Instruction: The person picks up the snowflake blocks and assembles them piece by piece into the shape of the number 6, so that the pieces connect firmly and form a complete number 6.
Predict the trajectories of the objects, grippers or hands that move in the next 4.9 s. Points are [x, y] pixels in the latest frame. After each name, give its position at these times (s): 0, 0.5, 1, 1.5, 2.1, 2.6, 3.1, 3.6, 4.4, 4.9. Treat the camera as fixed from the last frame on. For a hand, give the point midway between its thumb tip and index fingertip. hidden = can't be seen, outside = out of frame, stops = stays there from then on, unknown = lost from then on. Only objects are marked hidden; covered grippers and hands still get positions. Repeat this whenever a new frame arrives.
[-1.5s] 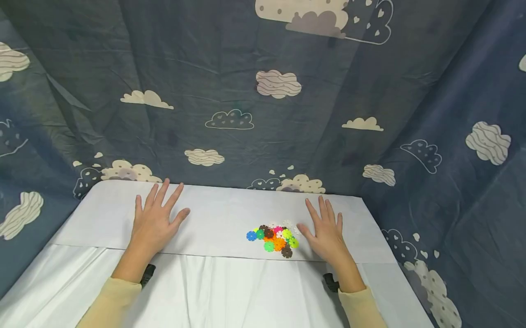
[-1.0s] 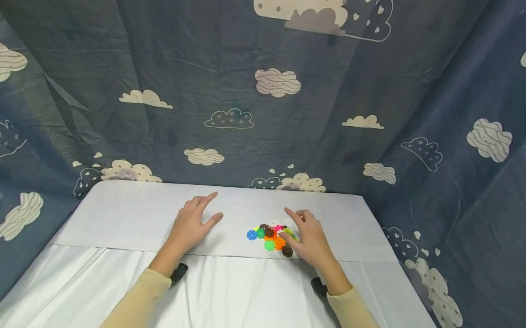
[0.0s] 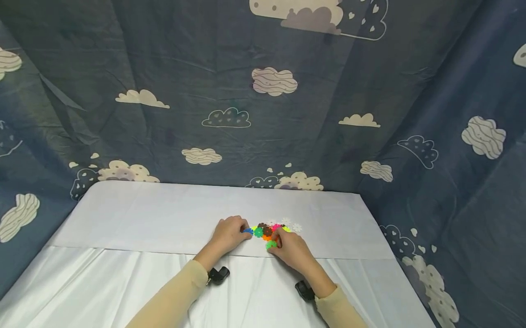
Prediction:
blue snowflake block: [248, 231] [245, 238] [246, 243] [248, 249] [244, 261] [231, 257] [225, 253] [227, 256] [231, 259] [233, 260]
light green snowflake block: [271, 245] [260, 237] [256, 241] [254, 247] [250, 255] [239, 248] [233, 245] [236, 249] [236, 257] [237, 250]
brown snowflake block: [267, 231] [267, 231] [267, 231] [267, 231] [267, 231] [266, 230] [265, 224] [246, 245] [241, 251] [236, 239]
left hand: [258, 232] [251, 243] [250, 247] [252, 252] [260, 252] [246, 248] [241, 243] [244, 248] [244, 251] [246, 239]
right hand: [278, 246] [269, 237] [265, 240] [262, 247] [259, 253] [276, 231] [274, 225] [257, 245] [251, 250] [272, 225]

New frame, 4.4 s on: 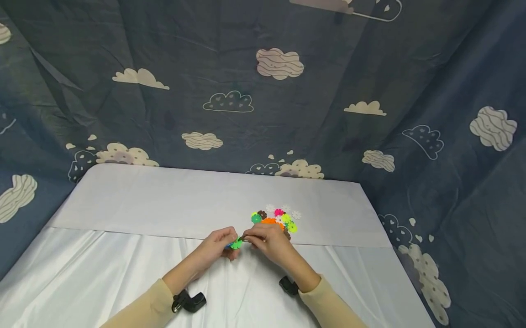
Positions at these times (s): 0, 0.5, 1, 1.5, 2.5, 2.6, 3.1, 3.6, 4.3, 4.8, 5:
blue snowflake block: [232, 246] [234, 247] [225, 245] [227, 249] hidden hidden hidden [227, 249] [227, 251] [229, 256] [229, 256]
light green snowflake block: [237, 244] [238, 237] [230, 236] [233, 239] [228, 239] [229, 240] [228, 238] [227, 240] [226, 243] hidden hidden
brown snowflake block: [242, 239] [236, 226] [230, 225] [236, 228] [237, 233] [236, 232] [234, 231] [231, 232] hidden hidden hidden
teal green snowflake block: [256, 219] [256, 219] [258, 215] [255, 220] [246, 230] [244, 232] [240, 230] [237, 223] [236, 225] [241, 229] [240, 230]
orange snowflake block: [265, 225] [265, 225] [265, 225] [265, 225] [265, 225] [265, 225] [265, 225] [265, 225] [262, 223] [249, 226] [248, 225]
left hand: [245, 238] [247, 227] [243, 228] [248, 226] [252, 234] [252, 233] [252, 232] [244, 222] [244, 224] [248, 228] [249, 228]
right hand: [252, 237] [272, 214] [265, 217] [266, 222] [255, 231] [253, 232] [250, 231] [277, 220] [271, 226] [259, 228] [257, 227]

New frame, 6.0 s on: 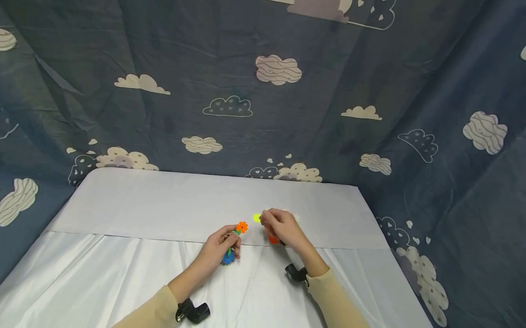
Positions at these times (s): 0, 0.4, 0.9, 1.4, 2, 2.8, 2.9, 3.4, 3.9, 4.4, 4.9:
orange snowflake block: [242, 227] [237, 228] [236, 227] [238, 229] [239, 231] [234, 226] [233, 226] [232, 228] [230, 229] [230, 230] [235, 236]
orange snowflake block: hidden [277, 232] [277, 230] [254, 226] [248, 229] [243, 224] [242, 224] [241, 226] [240, 230] stops
neon yellow snowflake block: [285, 221] [285, 221] [285, 221] [285, 221] [285, 221] [285, 221] [285, 221] [284, 220] [253, 229] [247, 234] [248, 229]
right hand: [268, 217] [284, 226] [285, 228] [263, 229] [257, 231] [284, 214] [291, 216] [291, 217] [264, 228] [258, 232] [257, 226]

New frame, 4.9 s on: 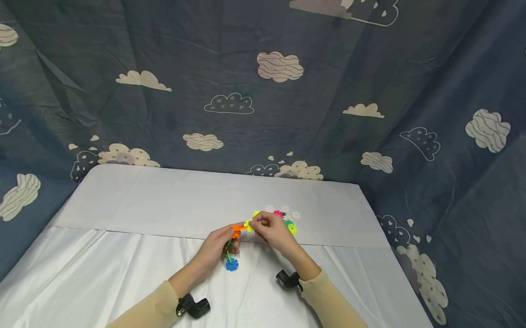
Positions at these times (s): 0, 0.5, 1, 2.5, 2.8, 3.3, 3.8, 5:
blue snowflake block: [232, 264] [248, 255] [253, 253] [258, 259] [257, 260] [256, 264] [258, 266] [262, 258]
light green snowflake block: [229, 256] [240, 249] [244, 251] [250, 258] [249, 259] [248, 262] [250, 264] [253, 257]
brown snowflake block: [229, 248] [232, 245] [235, 250] [242, 256] [241, 256] [240, 258] [242, 260] [244, 256]
teal green snowflake block: hidden [229, 238] [232, 244] [237, 250] stops
orange snowflake block: [236, 233] [229, 230] [230, 238] [234, 243] stops
orange snowflake block: [241, 227] [229, 223] hidden [236, 234] hidden hidden hidden hidden
neon yellow snowflake block: [248, 226] [232, 214] [231, 219] [237, 223] stops
neon yellow snowflake block: [293, 229] [293, 229] [293, 229] [258, 216] [250, 219] [248, 220] stops
left hand: [247, 226] [236, 224] [240, 219] [245, 222] stops
right hand: [258, 223] [250, 244] [255, 246] [267, 218] [259, 219] [257, 220] [255, 222] [281, 236]

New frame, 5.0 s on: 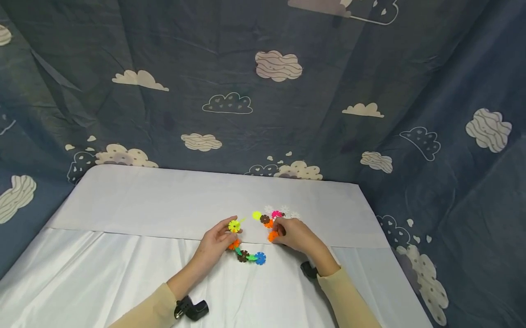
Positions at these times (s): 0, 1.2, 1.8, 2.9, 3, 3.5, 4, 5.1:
blue snowflake block: [261, 259] [261, 259] [262, 252] [243, 273] [242, 273] [241, 274] [242, 273] [248, 266]
light green snowflake block: [252, 258] [252, 259] [254, 254] [234, 271] [233, 271] [232, 271] [232, 271] [240, 266]
brown snowflake block: [243, 257] [244, 257] [245, 255] [225, 268] [225, 268] [224, 269] [223, 267] [231, 266]
teal green snowflake block: [238, 251] [239, 253] [238, 251] [220, 261] [220, 261] [220, 262] [219, 261] [225, 260]
orange snowflake block: [234, 244] [236, 245] [232, 246] [223, 254] [223, 254] hidden hidden [221, 252]
neon yellow snowflake block: [234, 226] [237, 229] [229, 227] [221, 233] [220, 233] [219, 233] [218, 233] [223, 236]
neon yellow snowflake block: [242, 220] [245, 225] [235, 220] [228, 229] [227, 229] [227, 230] [226, 229] hidden
orange snowflake block: [274, 236] [252, 221] [239, 214] [234, 225] [234, 224] [234, 224] stops
brown snowflake block: [265, 219] [265, 219] [265, 219] [261, 221] [256, 222] [246, 226] [242, 227] [241, 221]
left hand: [245, 225] [247, 225] [242, 224] [244, 224] [243, 224] [243, 223] [243, 223] [237, 217]
right hand: [281, 237] [260, 222] [277, 205] [269, 224] [266, 223] [256, 227] [251, 229] [285, 208]

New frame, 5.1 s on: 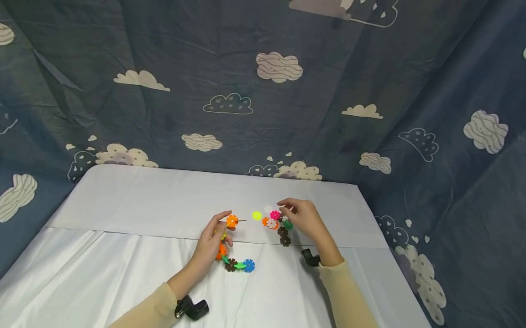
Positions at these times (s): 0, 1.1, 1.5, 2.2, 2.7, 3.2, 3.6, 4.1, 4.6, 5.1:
blue snowflake block: [248, 265] [245, 267] [245, 267] [245, 267] [247, 247] [258, 221] [257, 225] [261, 234] stops
light green snowflake block: [240, 266] [236, 267] [236, 267] [236, 267] [239, 252] [257, 230] [258, 233] [259, 243] stops
brown snowflake block: [231, 265] [227, 265] [227, 265] [226, 265] [230, 256] [253, 238] [256, 242] [256, 251] stops
teal green snowflake block: [225, 260] [221, 260] [221, 260] [221, 261] [223, 253] [247, 244] [251, 247] [248, 255] stops
orange snowflake block: [221, 251] [219, 252] [221, 252] [218, 250] [216, 249] [239, 247] [243, 253] [240, 259] stops
orange snowflake block: hidden hidden hidden hidden hidden [231, 244] [235, 252] [232, 256] stops
neon yellow snowflake block: [224, 236] [215, 232] [215, 233] [216, 234] [219, 237] [223, 240] [227, 249] stops
neon yellow snowflake block: hidden hidden hidden hidden hidden [221, 231] [223, 242] stops
orange snowflake block: [232, 220] [227, 221] [229, 223] [229, 223] [215, 216] [220, 222] [224, 235] [216, 233] stops
brown snowflake block: [242, 220] [238, 223] [239, 225] [238, 225] [222, 212] [224, 218] hidden hidden hidden hidden
teal green snowflake block: [288, 224] [256, 221] [250, 226] [245, 224] [230, 208] [226, 209] [224, 217] stops
left hand: [237, 217] [241, 219] [242, 221] [242, 219] [226, 212] [229, 218] [233, 214] stops
right hand: [285, 208] [267, 223] [259, 229] [253, 227] [254, 249] [266, 225] [266, 227] [281, 215] [307, 206] [304, 216]

